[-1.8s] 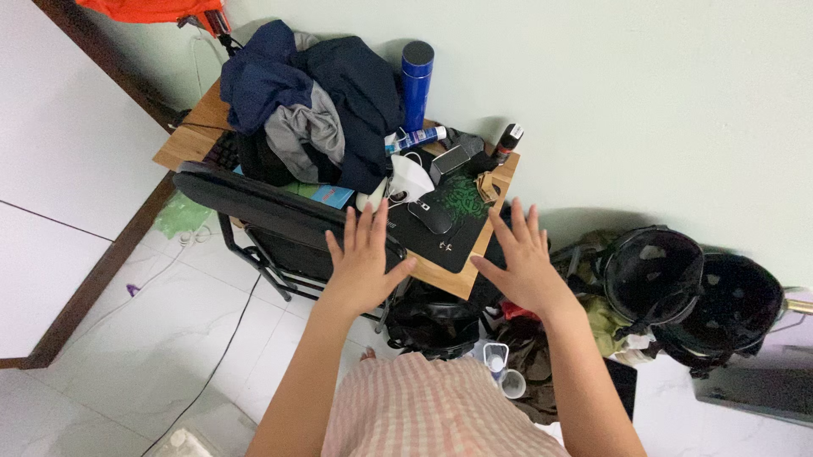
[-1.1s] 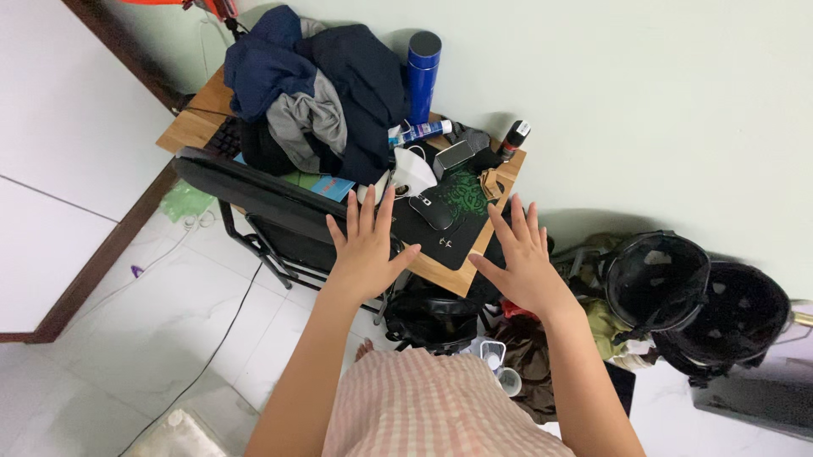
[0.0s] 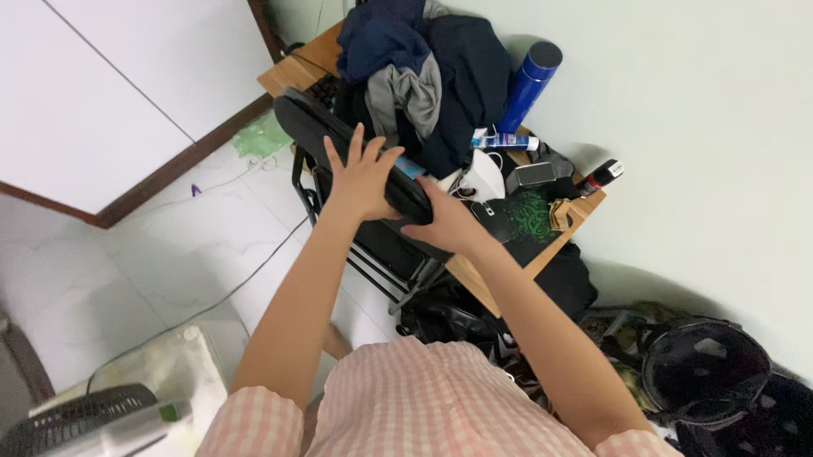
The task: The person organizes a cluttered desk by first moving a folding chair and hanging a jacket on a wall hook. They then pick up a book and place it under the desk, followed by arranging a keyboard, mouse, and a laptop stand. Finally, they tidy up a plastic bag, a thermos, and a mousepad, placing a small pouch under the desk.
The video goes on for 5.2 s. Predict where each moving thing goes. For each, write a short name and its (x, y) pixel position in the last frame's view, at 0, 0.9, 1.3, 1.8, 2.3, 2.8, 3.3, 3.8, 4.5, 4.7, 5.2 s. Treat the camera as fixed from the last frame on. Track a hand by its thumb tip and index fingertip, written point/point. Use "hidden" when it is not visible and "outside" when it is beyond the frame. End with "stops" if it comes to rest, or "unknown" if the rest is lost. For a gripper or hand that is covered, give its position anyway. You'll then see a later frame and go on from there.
black folding chair: (356, 197) (264, 182) (172, 164) (90, 123) (76, 75) (89, 78) (64, 50) (77, 54) (75, 65) (44, 103) (44, 103)
left hand: (394, 222)/(400, 152) (288, 181)/(264, 155) (182, 132)/(146, 115) (42, 67)/(3, 59) outside outside outside outside outside outside (155, 66)/(167, 57)
right hand: (405, 232)/(417, 174) (299, 178)/(323, 155) (190, 122)/(204, 96) (55, 54)/(64, 22) outside outside outside outside outside outside (159, 49)/(178, 30)

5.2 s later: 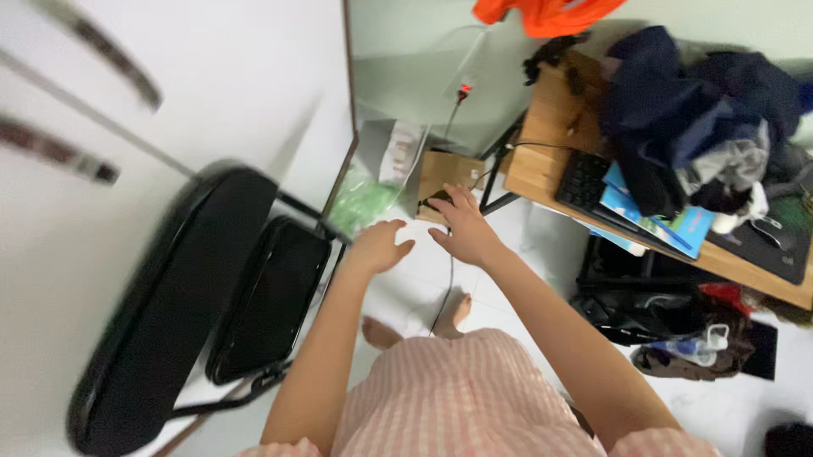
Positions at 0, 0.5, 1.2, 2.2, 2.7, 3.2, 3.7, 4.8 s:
navy jacket with grey lining: (692, 121) (692, 121) (684, 124) (655, 142) (579, 146) (628, 170) (662, 190) (794, 87)
left hand: (410, 245)/(401, 226) (510, 237)/(518, 215) (585, 145)/(564, 108) (548, 180)/(539, 179) (429, 172)/(423, 169) (541, 222)/(535, 213) (624, 109)/(587, 122) outside
right hand: (431, 233)/(432, 201) (513, 232)/(519, 202) (609, 161)/(625, 130) (736, 186)/(693, 170) (663, 176)/(663, 168) (598, 111)/(568, 130) (623, 102)/(601, 117) outside

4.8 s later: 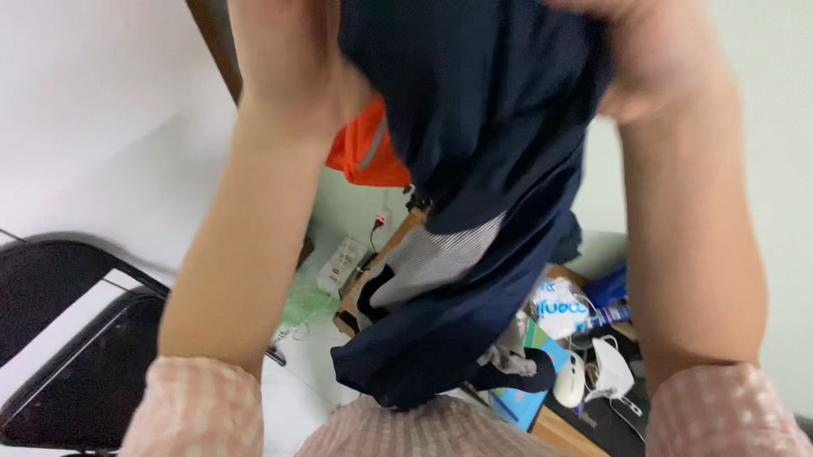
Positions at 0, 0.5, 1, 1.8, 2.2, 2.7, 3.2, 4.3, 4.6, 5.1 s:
navy jacket with grey lining: (464, 190) (409, 195) (416, 154) (425, 248) (442, 179) (441, 60) outside outside outside (520, 44)
left hand: (397, 25)/outside (313, 82)/(313, 71) (293, 24)/(307, 17) (409, 85)/(438, 112) outside outside outside outside outside outside
right hand: (537, 9)/outside (433, 60)/(421, 58) outside (462, 94)/(435, 80) outside outside outside outside outside outside

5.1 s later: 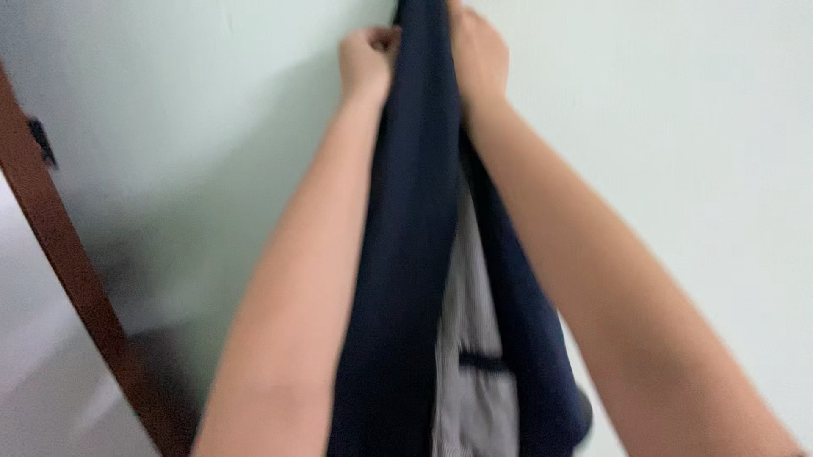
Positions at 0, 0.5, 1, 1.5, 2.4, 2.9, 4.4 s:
navy jacket with grey lining: (432, 260) (372, 252) (347, 275) outside stops
right hand: (443, 29)/(448, 4) (383, 216)/(387, 191) outside/(407, 421) outside outside outside outside

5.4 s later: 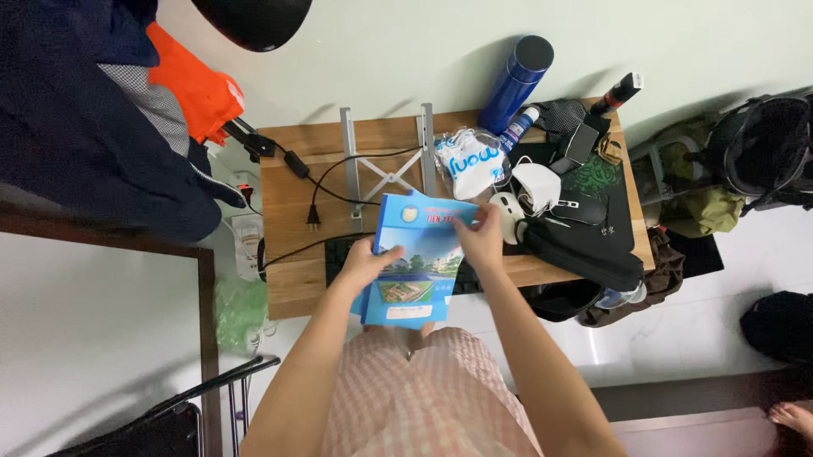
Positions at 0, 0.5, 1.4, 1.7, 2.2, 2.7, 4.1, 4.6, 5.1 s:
stack of blue notebooks: (417, 260) (440, 229) (451, 250) (456, 274) (426, 383) (476, 425) (498, 319) (514, 291) (500, 253)
left hand: (399, 248)/(393, 247) (411, 255)/(405, 228) (409, 226)/(409, 236) (408, 245)/(412, 253) (411, 338)/(414, 335) (439, 374)/(438, 370) (475, 292)/(471, 288) (493, 266)/(495, 260) (482, 235)/(489, 231)
right hand: (453, 220)/(475, 207) (455, 248)/(454, 237) (473, 235)/(468, 224) (475, 244)/(467, 223) (446, 305)/(438, 286) (460, 339)/(454, 315) (493, 255)/(485, 243) (515, 226)/(511, 214) (513, 192)/(514, 184)

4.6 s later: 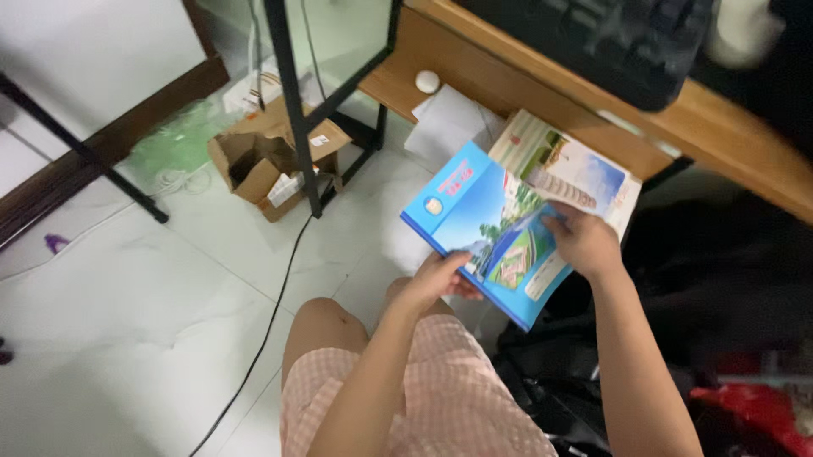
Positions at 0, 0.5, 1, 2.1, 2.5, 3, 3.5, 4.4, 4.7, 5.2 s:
stack of blue notebooks: (493, 235) (510, 191) (513, 173) (540, 172) (532, 179) hidden hidden hidden hidden hidden
left hand: (466, 253)/(472, 257) (484, 211)/(492, 222) (498, 190)/(502, 201) (529, 193)/(504, 207) (515, 223)/(501, 226) (481, 231)/(471, 233) (618, 163)/(581, 195) outside outside outside
right hand: (544, 220)/(550, 203) (571, 189)/(578, 182) (519, 208)/(561, 164) (523, 212)/(559, 178) (513, 225)/(552, 184) (491, 249)/(484, 248) (650, 199)/(617, 208) outside outside (602, 6)/(591, 14)

